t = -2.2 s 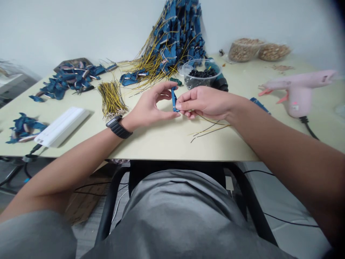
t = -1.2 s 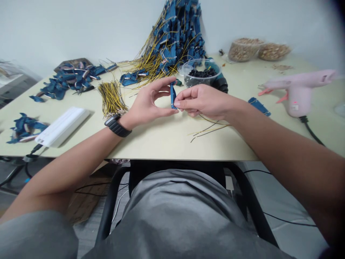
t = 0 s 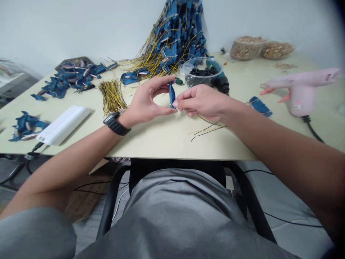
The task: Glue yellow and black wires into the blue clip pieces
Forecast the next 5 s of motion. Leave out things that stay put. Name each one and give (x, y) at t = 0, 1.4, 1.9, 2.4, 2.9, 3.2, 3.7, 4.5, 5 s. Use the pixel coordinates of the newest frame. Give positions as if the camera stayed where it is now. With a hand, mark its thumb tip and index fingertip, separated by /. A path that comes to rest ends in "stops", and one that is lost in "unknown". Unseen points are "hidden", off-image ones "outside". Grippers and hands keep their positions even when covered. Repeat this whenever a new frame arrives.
blue clip piece: (172, 96) (172, 92) (175, 95) (178, 95) (172, 88) (170, 87) (174, 91) (174, 88) (172, 85)
yellow and black wire pair: (206, 121) (210, 126) (212, 127) (213, 127) (207, 124) (185, 135) (172, 137) (168, 134) (170, 134)
left hand: (175, 119)/(176, 81) (175, 113)/(174, 80) (181, 110)/(179, 84) (183, 104)/(184, 83) (162, 86)/(179, 78) (162, 71)/(178, 75) (170, 76)/(183, 90) (170, 83)/(177, 85) (167, 89)/(168, 76)
right hand: (166, 108)/(177, 109) (169, 100)/(186, 101) (175, 109)/(186, 102) (175, 106)/(185, 99) (168, 95)/(176, 98) (169, 92)/(180, 88) (168, 101)/(163, 82) (171, 98)/(166, 78) (163, 96)/(170, 81)

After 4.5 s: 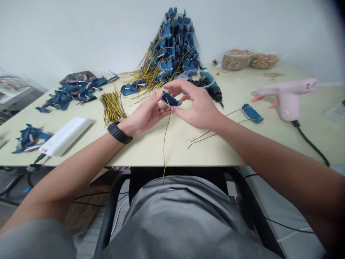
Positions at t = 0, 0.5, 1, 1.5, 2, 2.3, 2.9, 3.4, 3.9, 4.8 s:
blue clip piece: (170, 99) (168, 96) (171, 99) (171, 101) (170, 98) (168, 98) (168, 99) (168, 100) (169, 100) (173, 107)
yellow and black wire pair: (167, 142) (169, 142) (173, 144) (175, 144) (174, 143) (176, 142) (178, 142) (179, 143) (177, 146) (161, 142)
left hand: (166, 96)/(173, 96) (164, 101)/(164, 88) (170, 105)/(164, 90) (171, 104)/(165, 96) (171, 104)/(166, 91) (168, 107)/(166, 94) (175, 103)/(167, 97) (176, 105)/(166, 97) (171, 98)/(166, 98) (168, 98)/(169, 106)
right hand: (168, 109)/(163, 91) (160, 107)/(166, 94) (166, 104)/(163, 99) (170, 106)/(163, 105) (165, 108)/(165, 96) (168, 105)/(172, 105) (168, 104)/(175, 109) (169, 104)/(174, 110) (164, 107)/(170, 112) (292, 111)/(340, 129)

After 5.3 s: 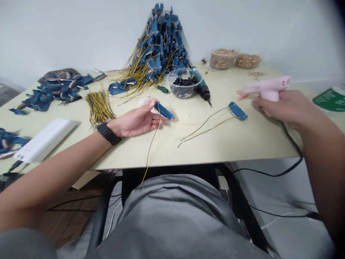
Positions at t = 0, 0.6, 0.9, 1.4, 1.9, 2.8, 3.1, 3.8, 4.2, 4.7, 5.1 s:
pink hot glue gun: (268, 89) (210, 56) (198, 82) (193, 88) stops
left hand: (157, 99)/(156, 108) (155, 96)/(155, 105) (154, 97)/(161, 107) (161, 99)/(166, 109) (162, 101)/(168, 109) (162, 99)/(165, 110) (161, 100)/(163, 110) (159, 99)/(165, 109) stops
right hand: (255, 106)/(261, 107) (195, 82)/(198, 88) (181, 102)/(185, 101) (179, 108)/(184, 105) (173, 108)/(186, 107) (180, 108)/(192, 111) (180, 110)/(191, 109) (181, 109)/(192, 110) (179, 109)/(192, 109) (185, 107)/(194, 111) (182, 109)/(195, 111)

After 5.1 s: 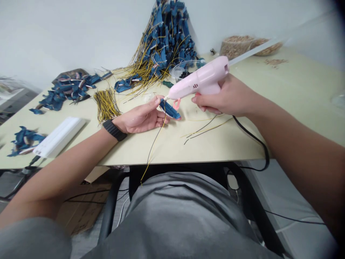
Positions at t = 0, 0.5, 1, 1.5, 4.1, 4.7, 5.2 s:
blue clip piece: (170, 109) (170, 109) (169, 109) (170, 110) (169, 110) (151, 86) (143, 76)
yellow and black wire pair: (153, 143) (152, 143) (152, 143) (152, 143) (153, 144) (142, 124) (131, 117)
pink hot glue gun: (203, 79) (205, 79) (205, 81) (205, 84) (291, 76) stops
left hand: (165, 96)/(171, 107) (164, 93)/(167, 106) (165, 97)/(165, 105) (163, 95)/(162, 105) (161, 98)/(161, 104) (136, 71)/(156, 77) (129, 63)/(151, 72)

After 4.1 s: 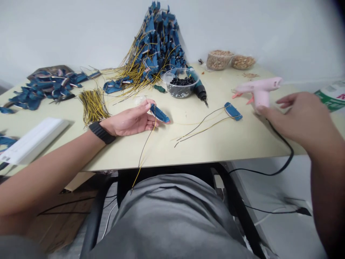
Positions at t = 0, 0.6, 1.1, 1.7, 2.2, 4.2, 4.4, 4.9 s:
blue clip piece: (160, 114) (143, 90) (135, 79) (154, 97) (156, 100) (170, 100) (176, 100) (184, 106)
yellow and black wire pair: (144, 147) (133, 126) (122, 119) (133, 131) (133, 133) hidden hidden hidden
left hand: (152, 102)/(152, 107) (128, 74)/(148, 81) (120, 65)/(143, 76) (147, 83)/(151, 94) (149, 87)/(152, 96) (174, 108)/(168, 99) (180, 109)/(176, 100) (189, 116)/(183, 104)

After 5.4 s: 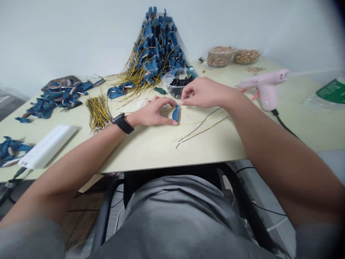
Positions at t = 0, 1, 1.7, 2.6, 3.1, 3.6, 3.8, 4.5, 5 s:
yellow and black wire pair: (166, 109) (167, 109) (168, 108) (168, 108) (148, 109) stops
left hand: (178, 127)/(177, 110) (178, 127)/(178, 109) (177, 127)/(179, 108) (176, 127)/(179, 106) (127, 106)/(112, 103) (114, 112)/(110, 111) (111, 109)/(109, 109) (137, 103)/(140, 104) (128, 87)/(129, 91)

